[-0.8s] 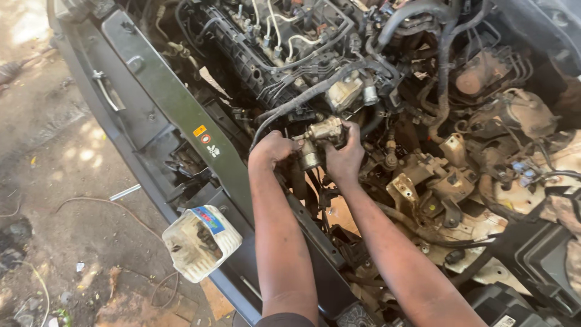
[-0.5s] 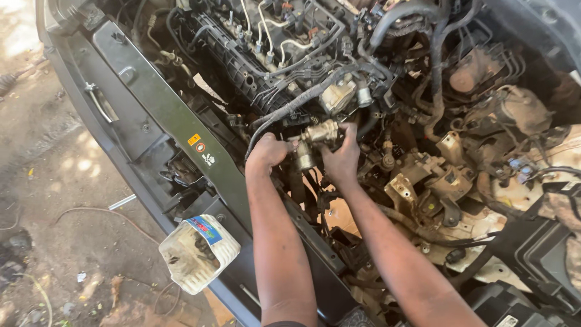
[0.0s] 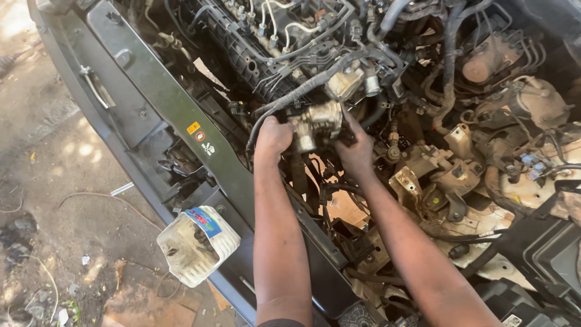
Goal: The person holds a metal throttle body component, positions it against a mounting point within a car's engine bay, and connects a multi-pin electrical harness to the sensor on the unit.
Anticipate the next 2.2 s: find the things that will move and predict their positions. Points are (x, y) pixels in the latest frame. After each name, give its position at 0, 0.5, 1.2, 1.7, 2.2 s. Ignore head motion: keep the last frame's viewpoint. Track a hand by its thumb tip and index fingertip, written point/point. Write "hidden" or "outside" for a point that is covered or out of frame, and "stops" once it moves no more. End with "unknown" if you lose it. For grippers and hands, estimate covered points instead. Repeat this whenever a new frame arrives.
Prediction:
left hand: (297, 119)/(289, 120) (309, 147)/(302, 139) (303, 133)/(290, 129) (306, 137)/(298, 139) (321, 141)/(289, 129)
right hand: (329, 140)/(342, 105) (330, 142)/(340, 119) (344, 117)/(345, 99) (341, 103)/(336, 101) (345, 97)/(338, 98)

